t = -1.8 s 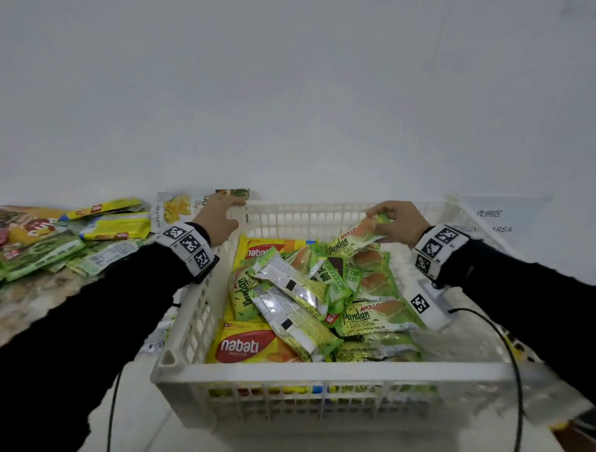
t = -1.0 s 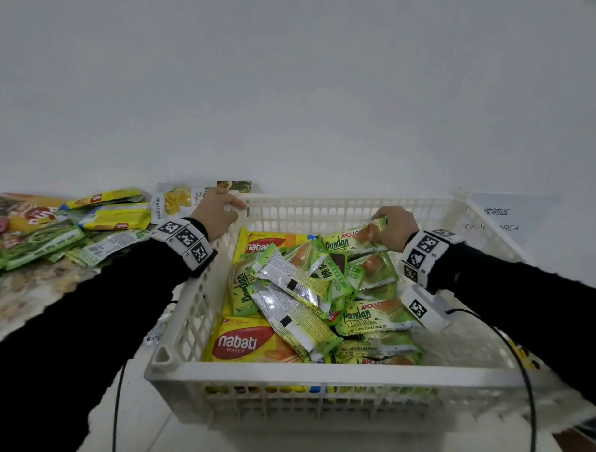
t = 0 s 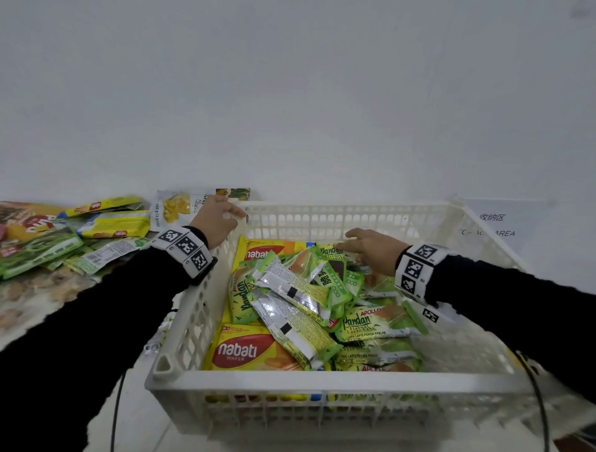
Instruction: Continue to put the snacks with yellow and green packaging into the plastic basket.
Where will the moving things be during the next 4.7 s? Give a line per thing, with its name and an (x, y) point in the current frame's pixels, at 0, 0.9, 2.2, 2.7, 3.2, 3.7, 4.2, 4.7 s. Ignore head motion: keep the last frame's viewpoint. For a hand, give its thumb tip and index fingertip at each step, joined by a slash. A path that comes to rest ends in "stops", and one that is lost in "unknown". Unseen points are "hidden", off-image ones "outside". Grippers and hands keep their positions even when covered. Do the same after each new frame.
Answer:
green Pandan cake packet: (292, 288) (283, 283) (406, 316) (392, 333) (378, 351) (366, 326) hidden hidden
green Pandan cake packet: (293, 328) (293, 328) (319, 303) (329, 248) (335, 242) (354, 251) (378, 323) (374, 336)
left hand: (230, 218)/(243, 212) (247, 216)/(242, 206) (309, 285)/(302, 286) (325, 246)/(337, 229) (332, 225)/(362, 235) (344, 243)/(353, 247) (386, 320)/(390, 298) (373, 346)/(405, 324)
right hand: (364, 256)/(333, 242) (292, 307)/(289, 277) (389, 314)/(378, 314) unknown

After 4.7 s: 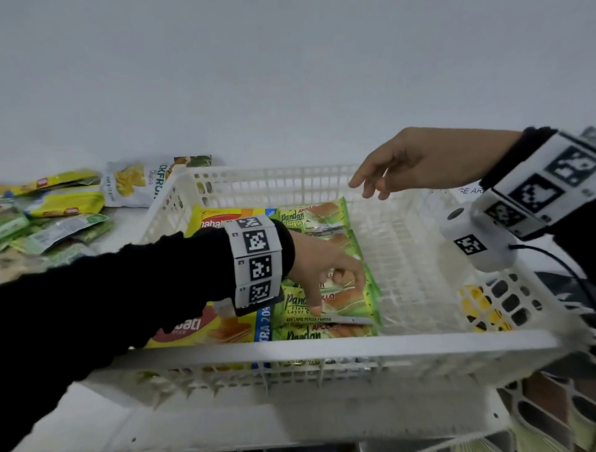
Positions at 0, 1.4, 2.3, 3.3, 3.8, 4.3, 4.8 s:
green Pandan cake packet: (328, 300) (341, 299) stops
green vegetable snack pouch: hidden (334, 201) (384, 242) (392, 250) hidden hidden hidden
green vegetable snack pouch: hidden (254, 273) (283, 204) (394, 212) (394, 242) (387, 241) (382, 245)
left hand: (321, 311)/(358, 287) (267, 251)/(270, 234) (288, 179)/(287, 175) (398, 200)/(394, 183) (400, 248)/(379, 238) (390, 260)/(383, 226) (360, 89)/(349, 76)
right hand: (377, 185)/(350, 190) (360, 167)/(351, 162) (399, 257)/(411, 250) (436, 188)/(441, 162) (436, 186)/(438, 182) (436, 184)/(437, 176) (419, 182)/(388, 153)

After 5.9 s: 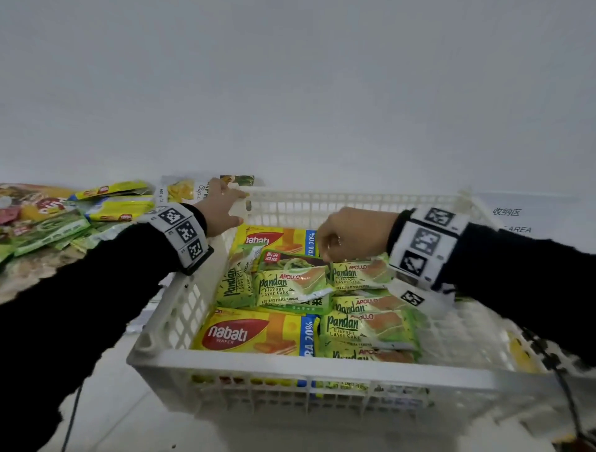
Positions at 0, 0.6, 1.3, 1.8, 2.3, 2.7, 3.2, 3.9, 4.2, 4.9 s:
green Pandan cake packet: (293, 284) (293, 284) (293, 284) (293, 284) (296, 295) (311, 274) (363, 289) (360, 285) (360, 288) (362, 294)
green Pandan cake packet: (238, 278) (238, 278) (238, 278) (238, 278) (238, 278) (238, 278) (238, 278) (238, 278) (241, 277) (348, 238)
green vegetable snack pouch: (292, 264) (288, 251) (434, 251) (416, 267) hidden hidden hidden hidden hidden (412, 264)
left hand: (242, 217)/(244, 193) (232, 215)/(244, 195) (227, 217)/(245, 206) stops
right hand: (318, 251)/(319, 253) (288, 239)/(292, 234) (456, 223)/(459, 221) (419, 265)/(427, 268) (304, 285)/(307, 276) (323, 257)/(325, 254) (370, 276)/(344, 261) (315, 286)/(311, 262) (246, 240)/(260, 230) (366, 234)/(373, 233)

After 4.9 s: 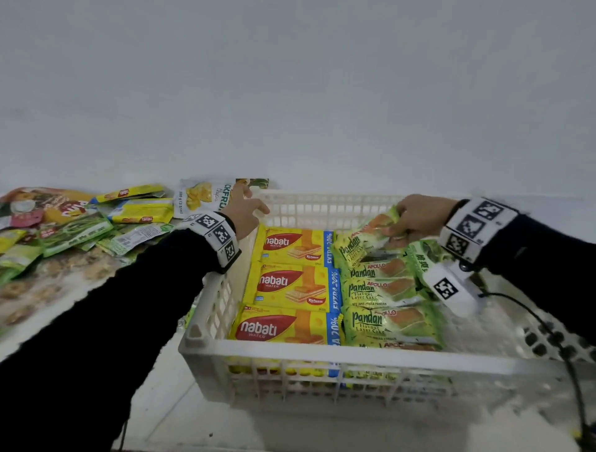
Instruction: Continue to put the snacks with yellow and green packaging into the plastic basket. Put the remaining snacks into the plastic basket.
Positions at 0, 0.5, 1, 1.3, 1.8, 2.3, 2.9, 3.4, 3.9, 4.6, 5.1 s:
green Pandan cake packet: (370, 238) (375, 263) (373, 269) (373, 269) hidden hidden hidden hidden hidden hidden hidden
white and green seaweed pouch: (135, 239) (135, 239) (135, 239) (135, 239) (135, 239) (135, 239) (135, 239) (132, 229) (145, 246) (153, 243) (133, 220)
white and green seaweed pouch: hidden hidden hidden (166, 274) (166, 274) (160, 273) (151, 301) hidden hidden hidden hidden
left hand: (249, 216)/(263, 210) (259, 216)/(263, 212) (248, 216)/(250, 210) (172, 224)/(179, 214) outside outside outside outside outside outside outside
right hand: (385, 234)/(392, 233) (353, 264)/(353, 234) (352, 269)/(347, 249) (335, 249)/(331, 223) (56, 207)/(77, 179) (132, 297)/(165, 265) (143, 328)/(153, 287) (116, 250)/(109, 219) (123, 262)/(124, 245) (127, 249)/(142, 227) (103, 234)/(105, 221)

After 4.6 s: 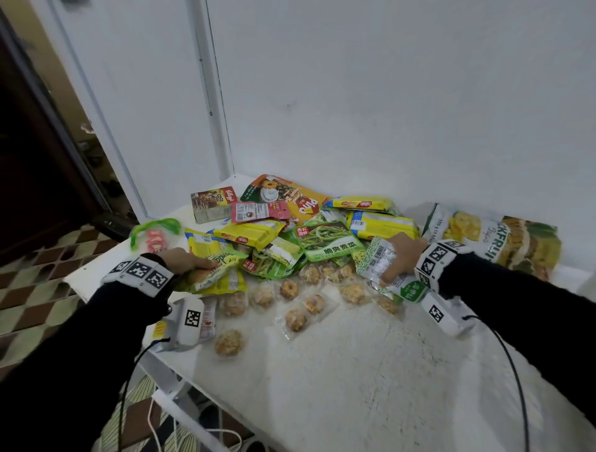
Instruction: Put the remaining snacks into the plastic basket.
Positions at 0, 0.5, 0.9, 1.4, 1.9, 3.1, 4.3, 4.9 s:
white and green seaweed pouch: (386, 267) (399, 249) (441, 258) outside outside outside outside hidden
green Pandan cake packet: hidden hidden (402, 245) outside outside outside stops
bunch of yellow wafer and green Pandan packets: (214, 266) (202, 259) (225, 255) (594, 301) outside outside outside outside
left hand: (219, 264)/(194, 275) (207, 258)/(183, 268) (234, 250)/(221, 253) (537, 266)/(522, 283) outside outside outside outside
right hand: (385, 276)/(391, 252) (387, 262)/(399, 251) (414, 269)/(422, 259) outside outside outside outside outside

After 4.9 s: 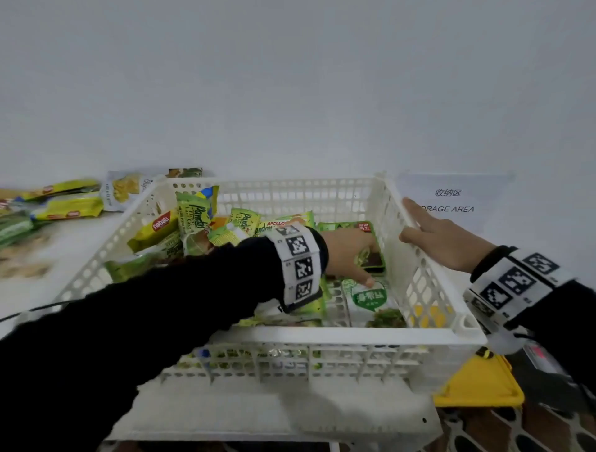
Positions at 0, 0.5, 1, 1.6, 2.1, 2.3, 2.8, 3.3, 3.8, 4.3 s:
white and green seaweed pouch: hidden (208, 291) (215, 295) (211, 298) (178, 261) (270, 219) (350, 302) stops
green Pandan cake packet: (228, 237) (228, 237) (228, 237) (228, 237) (228, 237) (228, 237) (236, 245) (244, 253) (252, 262) (263, 238)
left hand: (373, 280)/(375, 246) (221, 284)/(233, 265) (217, 308)/(239, 259) (212, 316)/(238, 291) (207, 241)/(221, 233) (272, 190)/(303, 186) (354, 290)/(372, 274) (344, 218)/(352, 199) (131, 169)/(135, 157) (158, 204)/(157, 183)
right hand: (398, 233)/(402, 197) (394, 231)/(400, 197) (401, 230)/(404, 196) (396, 232)/(403, 197) (396, 232)/(402, 198) (399, 233)/(400, 197) (397, 231)/(402, 197) (393, 212)/(402, 195) (236, 258)/(255, 239) (273, 226)/(266, 237)

